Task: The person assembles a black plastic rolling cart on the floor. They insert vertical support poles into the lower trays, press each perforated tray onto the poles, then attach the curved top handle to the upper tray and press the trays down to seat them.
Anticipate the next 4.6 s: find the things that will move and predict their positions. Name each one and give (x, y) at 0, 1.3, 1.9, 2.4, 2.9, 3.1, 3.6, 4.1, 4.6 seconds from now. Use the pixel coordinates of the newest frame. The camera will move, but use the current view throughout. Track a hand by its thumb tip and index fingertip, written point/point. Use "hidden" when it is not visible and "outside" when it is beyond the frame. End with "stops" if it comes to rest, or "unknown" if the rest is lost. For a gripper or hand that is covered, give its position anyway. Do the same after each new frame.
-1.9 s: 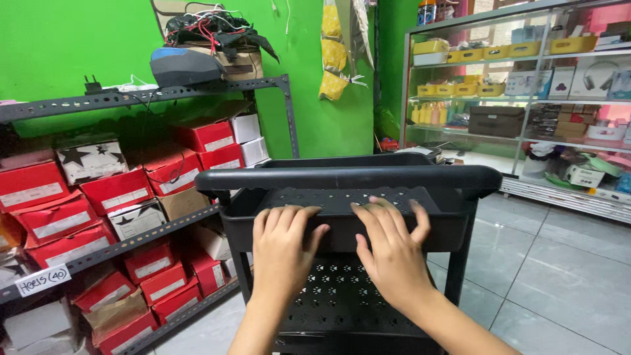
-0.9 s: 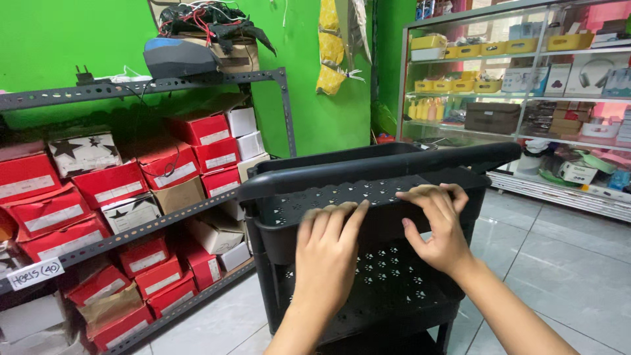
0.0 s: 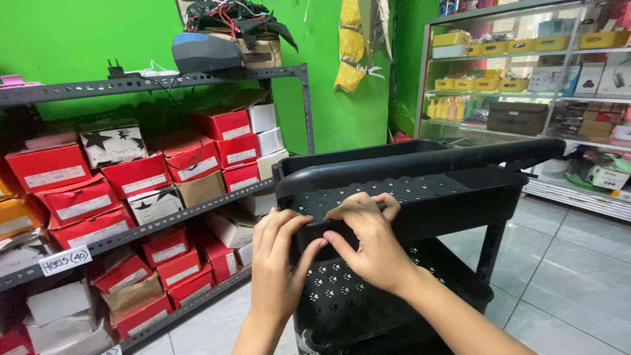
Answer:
black plastic rolling cart: (404, 225) (406, 218) (398, 216) (399, 210) (396, 207) (398, 205) (394, 204) (378, 200) (390, 212)
left hand: (322, 243)/(305, 219) (391, 236)/(364, 179) (393, 226)/(381, 181) (397, 223)/(386, 185) (395, 219)/(385, 188) (396, 220)/(385, 190) (394, 222)/(384, 193) (361, 219)/(349, 179) (342, 207)/(342, 188)
right hand: (327, 237)/(329, 221) (422, 217)/(421, 191) (400, 181)/(399, 178) (403, 185)/(404, 184) (406, 190)/(405, 187) (406, 193)/(404, 189) (411, 193)/(407, 191) (376, 232)/(368, 203) (347, 238)/(338, 194)

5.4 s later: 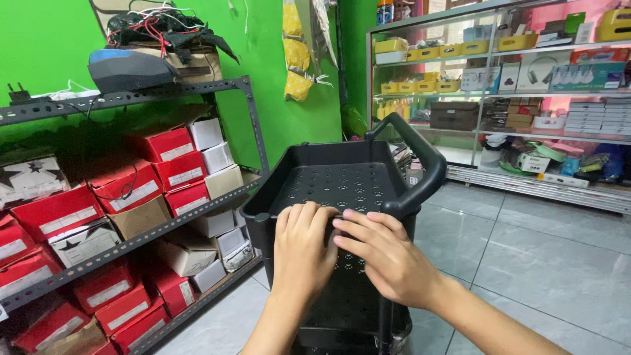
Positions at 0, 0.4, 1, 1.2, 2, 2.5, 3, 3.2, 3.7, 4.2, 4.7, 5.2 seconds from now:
black plastic rolling cart: (337, 222) (337, 211) (331, 204) (336, 209) (339, 211) (336, 220) (338, 226) (336, 219) (337, 224) (335, 229) (338, 228) (331, 225)
left hand: (334, 233)/(335, 214) (369, 234)/(375, 192) (389, 236)/(378, 195) (346, 225)/(340, 198) (280, 230)/(268, 217) (341, 235)/(318, 225) (283, 212)/(276, 183) (284, 211)/(276, 188) (303, 212)/(286, 191) (348, 212)/(317, 204) (324, 208)/(301, 199) (300, 219)/(275, 204)
right hand: (367, 260)/(338, 236) (408, 201)/(390, 191) (408, 203)/(390, 197) (405, 201)/(389, 193) (308, 236)/(302, 216) (357, 233)/(353, 218) (360, 218)/(355, 202) (304, 252)/(314, 215) (344, 235)/(347, 223) (410, 220)/(410, 210) (406, 223)/(406, 204) (365, 226)/(371, 192)

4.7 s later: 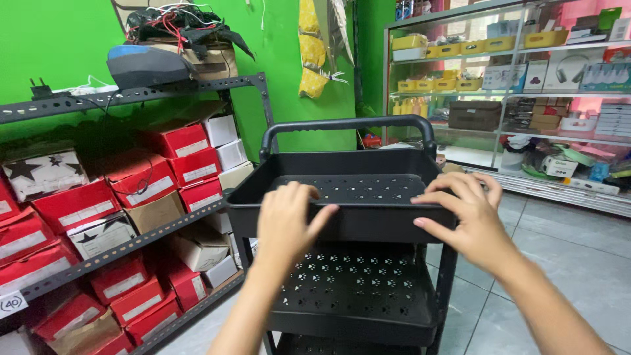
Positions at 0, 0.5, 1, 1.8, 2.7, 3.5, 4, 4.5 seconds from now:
black plastic rolling cart: (350, 229) (342, 226) (340, 224) (344, 233) (348, 252) (348, 250) (349, 254) (348, 268)
left hand: (336, 208)/(313, 198) (311, 218)/(286, 203) (326, 217)/(300, 206) (319, 221)/(297, 208) (254, 222)/(218, 193) (257, 224)/(220, 194) (258, 236)/(219, 207) (244, 239)/(249, 210)
right hand: (421, 226)/(423, 206) (379, 227)/(386, 193) (388, 219)/(394, 188) (385, 224)/(392, 194) (432, 183)/(435, 157) (433, 182)/(437, 156) (438, 192)/(443, 163) (475, 191)/(452, 161)

